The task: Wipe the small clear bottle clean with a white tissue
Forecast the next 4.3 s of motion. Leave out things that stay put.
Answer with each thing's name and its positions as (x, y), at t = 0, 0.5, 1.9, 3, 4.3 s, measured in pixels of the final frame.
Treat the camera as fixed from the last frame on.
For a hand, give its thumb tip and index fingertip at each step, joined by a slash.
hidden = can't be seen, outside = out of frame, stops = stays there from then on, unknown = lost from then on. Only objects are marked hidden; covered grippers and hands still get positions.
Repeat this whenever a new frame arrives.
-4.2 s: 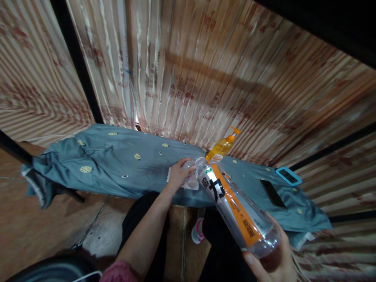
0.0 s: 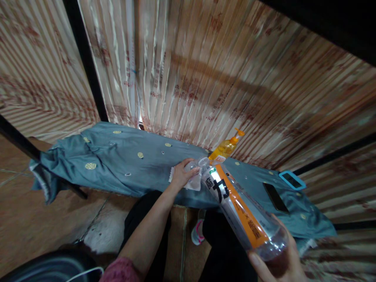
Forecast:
left hand: (198, 168)/(195, 162) (198, 168)/(196, 163) (190, 159)/(195, 163) (197, 167)/(196, 162) (197, 167)/(195, 162)

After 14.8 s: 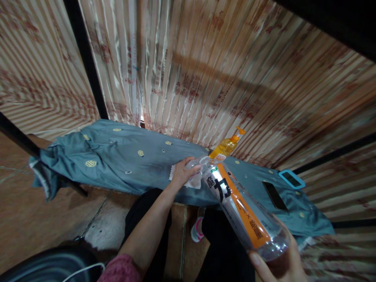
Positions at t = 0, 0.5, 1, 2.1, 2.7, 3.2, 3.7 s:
left hand: (199, 166)/(197, 161) (199, 166)/(197, 161) (199, 166)/(197, 161) (200, 167)/(197, 161) (200, 166)/(197, 162) (196, 163)/(197, 161) (191, 158)/(197, 162)

